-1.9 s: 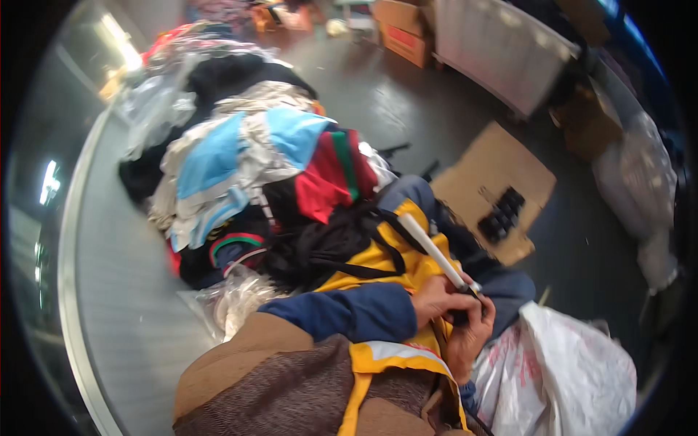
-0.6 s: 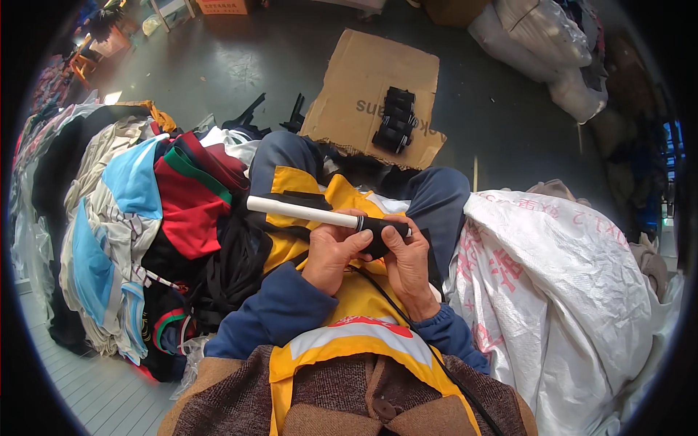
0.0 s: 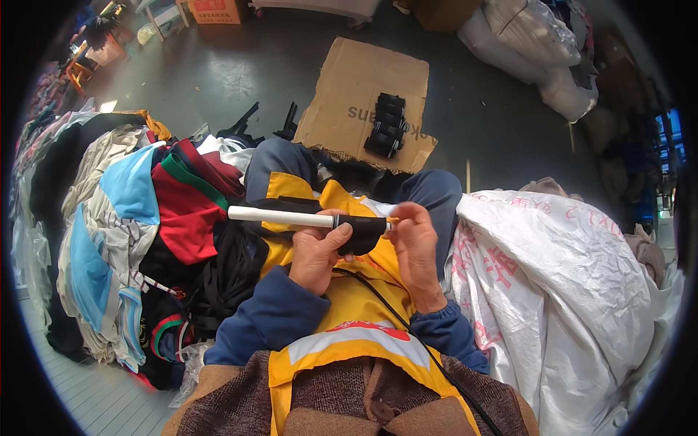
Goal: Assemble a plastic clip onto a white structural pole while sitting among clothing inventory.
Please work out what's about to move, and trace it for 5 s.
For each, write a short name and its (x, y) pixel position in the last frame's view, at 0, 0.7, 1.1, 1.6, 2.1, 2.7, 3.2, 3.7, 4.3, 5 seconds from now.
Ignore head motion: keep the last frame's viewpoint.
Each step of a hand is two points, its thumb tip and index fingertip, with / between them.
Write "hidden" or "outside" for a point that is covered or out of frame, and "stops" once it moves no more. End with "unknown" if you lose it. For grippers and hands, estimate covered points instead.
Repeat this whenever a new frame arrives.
white plastic pole: (311, 219) (313, 204) (311, 218) (304, 225) stops
left hand: (347, 224)/(343, 213) (347, 228)/(345, 218) (349, 234)/(342, 215) (345, 237)/(340, 214) (346, 238)/(347, 228) (344, 238)/(339, 218) (338, 232)/(332, 214) (339, 232)/(333, 217) (340, 234)/(335, 212) (344, 239)/(339, 215)
right hand: (398, 217)/(400, 209) (365, 226)/(373, 210) (366, 229)/(368, 214) (362, 229)/(372, 206) (366, 232)/(371, 219) (364, 230)/(367, 217) (387, 220)/(386, 213) (361, 229)/(359, 223) (364, 231)/(368, 211) (364, 229)/(368, 215)

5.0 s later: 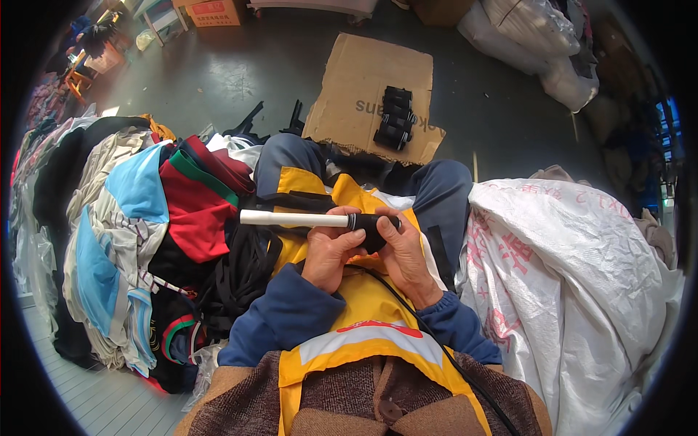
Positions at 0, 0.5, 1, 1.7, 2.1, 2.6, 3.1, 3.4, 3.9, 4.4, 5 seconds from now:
white plastic pole: (320, 220) (321, 221) (315, 226) (311, 235) (353, 260) (357, 244) (400, 196) (341, 200) (382, 230) (414, 219) (353, 166)
black fabric strap: (373, 229) (373, 232) (369, 232) (367, 216) (381, 208) (384, 194) (407, 146) (340, 185) (377, 180) (484, 143) (372, 181)
left hand: (361, 231)/(354, 207) (362, 235)/(357, 212) (357, 234)/(349, 211) (356, 236)/(347, 216) (358, 236)/(370, 229) (373, 236)/(368, 209) (361, 197)/(357, 185) (368, 179)/(371, 192) (306, 147)/(320, 149) (402, 229)/(405, 234) (376, 180)/(368, 179)
right hand: (381, 220)/(383, 206) (376, 225)/(378, 211) (379, 221)/(375, 212) (383, 219)/(353, 218) (387, 202)/(371, 202) (390, 192)/(377, 183) (414, 151)/(398, 142) (356, 208)/(363, 166) (387, 178)/(371, 180) (486, 146)/(474, 148) (377, 188)/(382, 181)

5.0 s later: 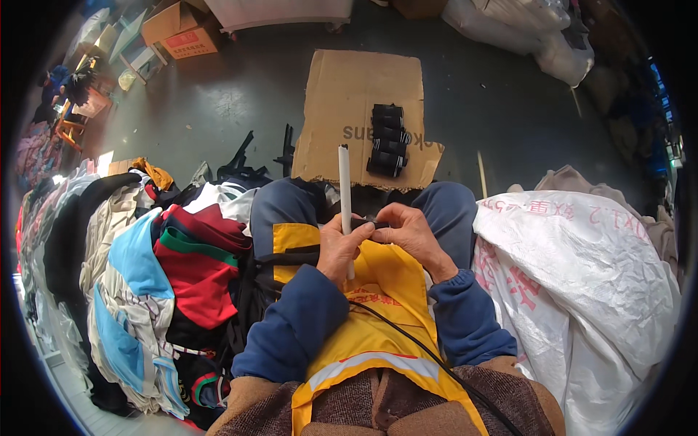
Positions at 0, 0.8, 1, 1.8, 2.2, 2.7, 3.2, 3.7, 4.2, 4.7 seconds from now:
white plastic pole: (346, 211) (368, 141) (374, 143) (226, 278) (254, 261) (355, 314) (263, 261) (289, 265) (270, 271) (270, 272)
black fabric strap: (369, 225) (384, 164) (386, 164) (382, 169) stops
black fabric strap: (290, 257) (290, 257) (290, 257) (290, 257) (274, 253) (335, 274) (301, 276) (320, 266) (307, 294) (308, 289)
left hand: (372, 225)/(364, 223) (376, 155)/(371, 153) (379, 158)/(369, 156) (244, 283)/(244, 283) (263, 270)/(256, 271) (345, 326)/(340, 321) (291, 275)/(287, 267) (324, 286)/(310, 279) (302, 276)/(295, 270) (302, 276)/(294, 274)
right hand: (374, 232)/(379, 223) (397, 157)/(402, 154) (400, 157)/(402, 155) (395, 192)/(396, 182) (384, 231)/(384, 222) (332, 240)/(329, 244) (315, 297)/(305, 290) (325, 271)/(317, 265) (324, 290)/(319, 286) (326, 277)/(321, 270)

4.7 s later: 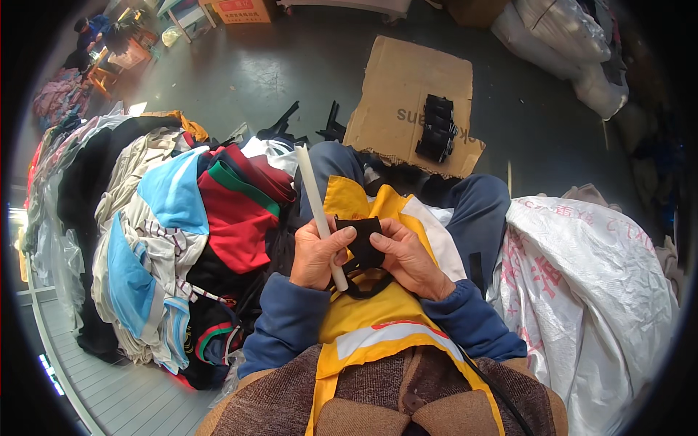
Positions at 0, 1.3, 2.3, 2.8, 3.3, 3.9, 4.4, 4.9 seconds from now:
white plastic pole: (321, 220) (363, 242) (359, 241) (354, 229) (359, 210) (357, 217) (354, 223) (343, 218)
black fabric strap: (360, 240) (377, 241) (383, 240) (382, 229) (381, 223) (381, 226) (378, 235) (378, 226)
left hand: (353, 229)/(343, 226) (361, 243)/(363, 233) (372, 248)/(362, 246) (366, 239)/(355, 238) (369, 220)/(369, 211) (369, 224)/(367, 217) (363, 232)/(366, 210) (358, 220)/(356, 207)
right hand: (376, 233)/(371, 227) (384, 231)/(381, 215) (399, 220)/(403, 192) (394, 219)/(388, 213) (400, 216)/(396, 206) (404, 220)/(400, 208) (396, 245)/(403, 232) (419, 228)/(421, 199)

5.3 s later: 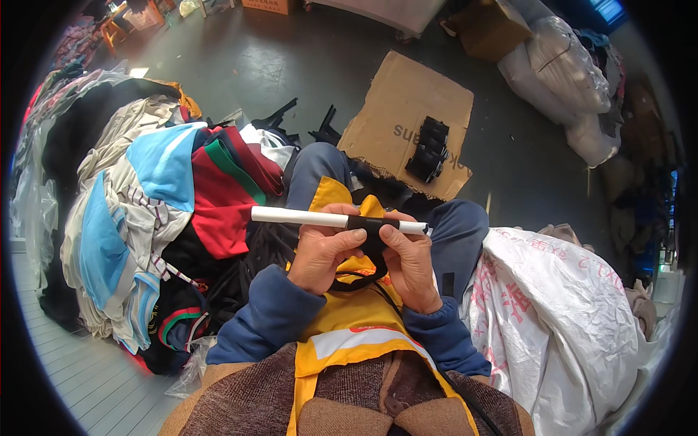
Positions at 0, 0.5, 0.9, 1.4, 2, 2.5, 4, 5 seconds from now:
left hand: (360, 231)/(355, 211) (360, 220)/(357, 204) (363, 218)/(362, 203) (357, 218)/(347, 202) (348, 214)/(341, 201) (374, 232)/(365, 207) (363, 229)/(357, 204) (367, 232)/(362, 210)
right hand: (386, 228)/(388, 213) (410, 225)/(415, 202) (395, 226)/(397, 208) (419, 219)/(413, 203) (403, 223)/(402, 212) (401, 224)/(403, 212) (398, 221)/(400, 200) (394, 225)/(391, 208)

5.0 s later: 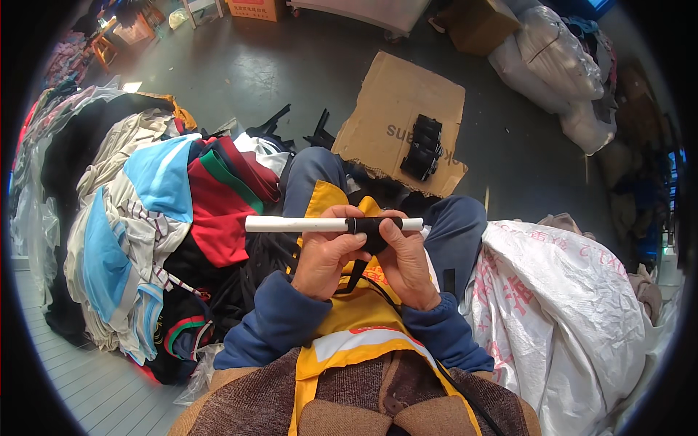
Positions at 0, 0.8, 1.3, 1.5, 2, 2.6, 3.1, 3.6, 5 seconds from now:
white plastic pole: (334, 225) (335, 219) (334, 219) (337, 220) (334, 225) (337, 220) (339, 220) (324, 216) (362, 208)
black fabric strap: (372, 231) (370, 230) (371, 229) (370, 232) (371, 232) (373, 232) (375, 230) (364, 228) (401, 225)
left hand: (363, 232)/(358, 211) (357, 226)/(353, 210) (359, 238)/(360, 224) (358, 237)/(358, 222) (360, 235)/(357, 213) (361, 231)/(357, 212) (354, 231)/(355, 224) (347, 225)/(341, 205) (383, 229)/(385, 220)
right hand: (389, 224)/(386, 208) (389, 224)/(401, 209) (389, 228)/(390, 209) (390, 232)/(397, 210) (383, 227)/(382, 212) (393, 227)/(396, 209) (386, 231)/(400, 211) (412, 222)/(416, 214) (410, 230)/(418, 210)

